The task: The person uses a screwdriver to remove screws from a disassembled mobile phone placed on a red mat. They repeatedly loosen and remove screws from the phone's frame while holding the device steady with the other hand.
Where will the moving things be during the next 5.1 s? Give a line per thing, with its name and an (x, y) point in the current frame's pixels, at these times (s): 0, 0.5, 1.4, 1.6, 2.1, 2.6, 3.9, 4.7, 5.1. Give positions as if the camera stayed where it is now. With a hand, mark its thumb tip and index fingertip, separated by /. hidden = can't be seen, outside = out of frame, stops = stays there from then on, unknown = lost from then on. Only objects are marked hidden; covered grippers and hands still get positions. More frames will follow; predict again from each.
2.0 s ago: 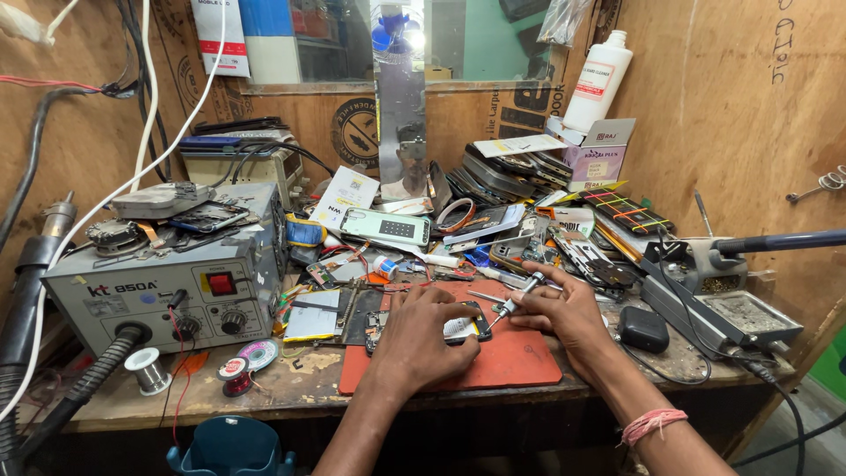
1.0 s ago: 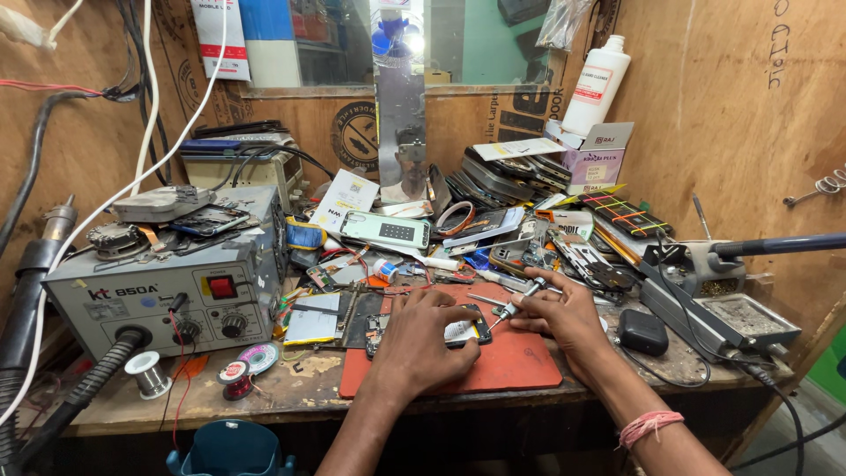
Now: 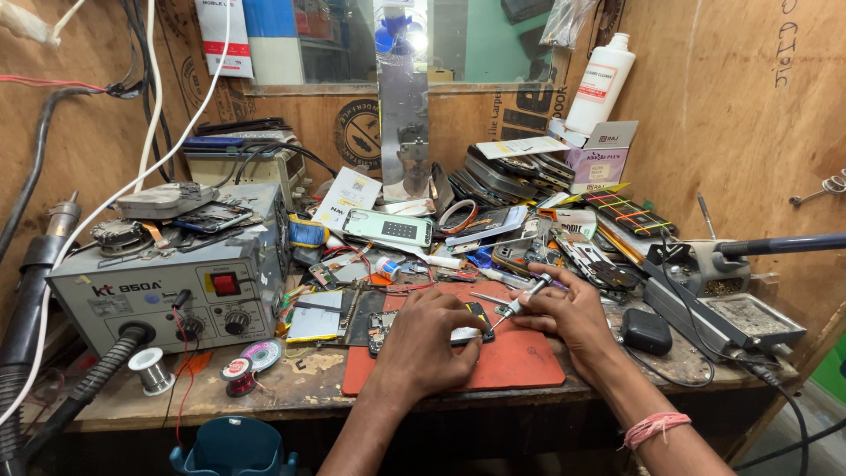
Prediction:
silver precision screwdriver: (522, 299) (522, 298) (498, 287) stops
right hand: (528, 295)/(530, 268) (526, 297)/(528, 264) (487, 303)/(490, 254) (500, 289)/(503, 246) (492, 291)/(500, 248) (499, 285)/(512, 245) (496, 290)/(506, 246) (481, 299)/(499, 249) (497, 292)/(501, 249)

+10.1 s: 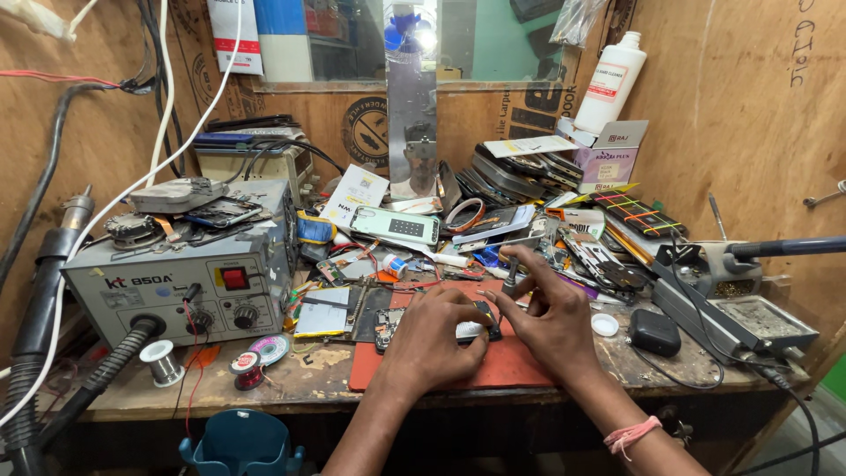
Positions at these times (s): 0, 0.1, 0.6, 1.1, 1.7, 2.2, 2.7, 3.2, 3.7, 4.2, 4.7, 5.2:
silver precision screwdriver: (509, 283) (508, 283) (509, 284) (507, 283) (506, 283) (508, 283) (506, 282) (509, 286) (515, 281) (517, 280) (478, 252) (398, 268)
left hand: (478, 340)/(488, 326) (479, 340)/(487, 327) (478, 341)/(488, 328) (478, 341)/(487, 327) (479, 339)/(490, 323) (479, 342)/(487, 328) (477, 339)/(485, 327) (479, 342)/(487, 328) (428, 286)/(441, 276) (357, 282)/(379, 263) (302, 297)/(329, 263) (297, 301)/(330, 280)
right hand: (494, 297)/(507, 248) (498, 294)/(504, 245) (492, 298)/(503, 250) (500, 295)/(502, 248) (496, 297)/(503, 248) (497, 299)/(504, 247) (499, 293)/(503, 247) (495, 299)/(504, 252) (506, 294)/(511, 246) (511, 286)/(533, 239) (453, 258)/(471, 228) (381, 278)/(407, 248)

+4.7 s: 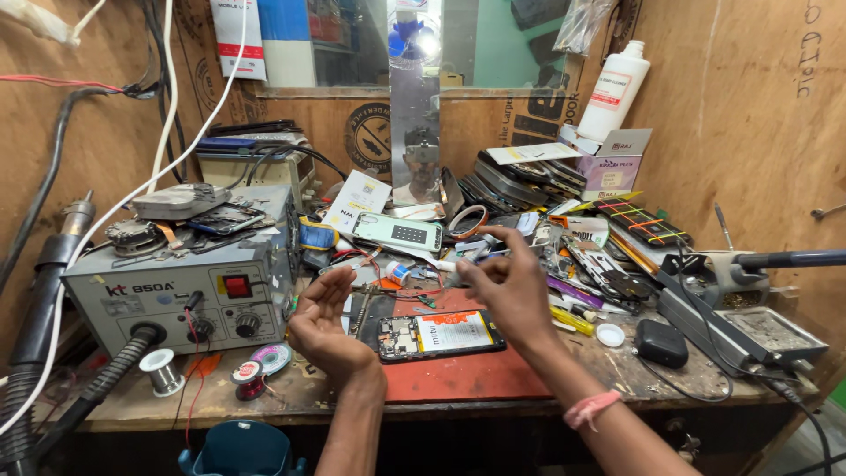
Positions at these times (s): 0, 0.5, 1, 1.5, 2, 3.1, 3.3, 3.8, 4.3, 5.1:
silver precision screwdriver: (485, 260) (405, 276) (402, 279) (511, 262) (529, 280) (534, 276) stops
left hand: (310, 304)/(337, 271) (305, 308)/(337, 287) (309, 306)/(340, 292) (448, 302)/(450, 300) (478, 336)/(467, 303) (483, 344)/(475, 299) stops
right hand: (461, 267)/(479, 236) (389, 286)/(415, 256) (392, 289)/(416, 263) (507, 259)/(527, 238) (525, 277)/(544, 258) (537, 274)/(552, 246) (537, 274)/(551, 245) stops

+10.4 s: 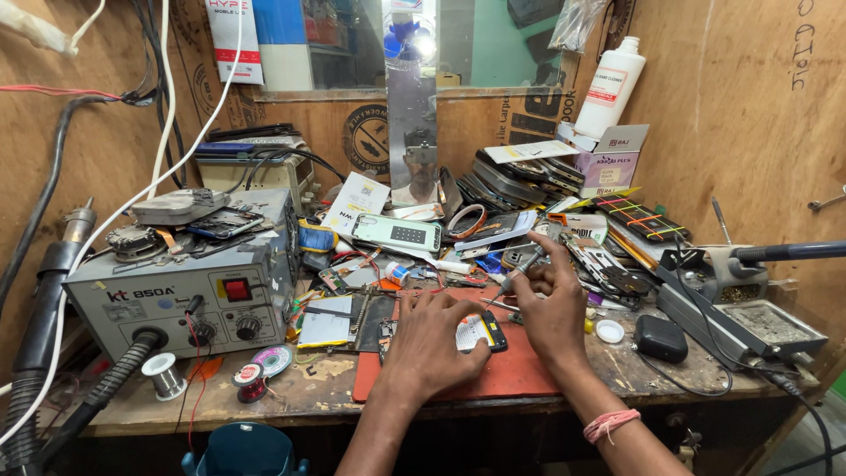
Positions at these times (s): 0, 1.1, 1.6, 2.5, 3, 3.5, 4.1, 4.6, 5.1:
right hand: (515, 274)/(531, 235) (527, 278)/(541, 235) (518, 279)/(537, 233) (518, 281)/(536, 236) (501, 281)/(507, 235) (500, 280)/(502, 238) (500, 279)/(512, 242) (507, 275)/(514, 235) (496, 282)/(510, 240)

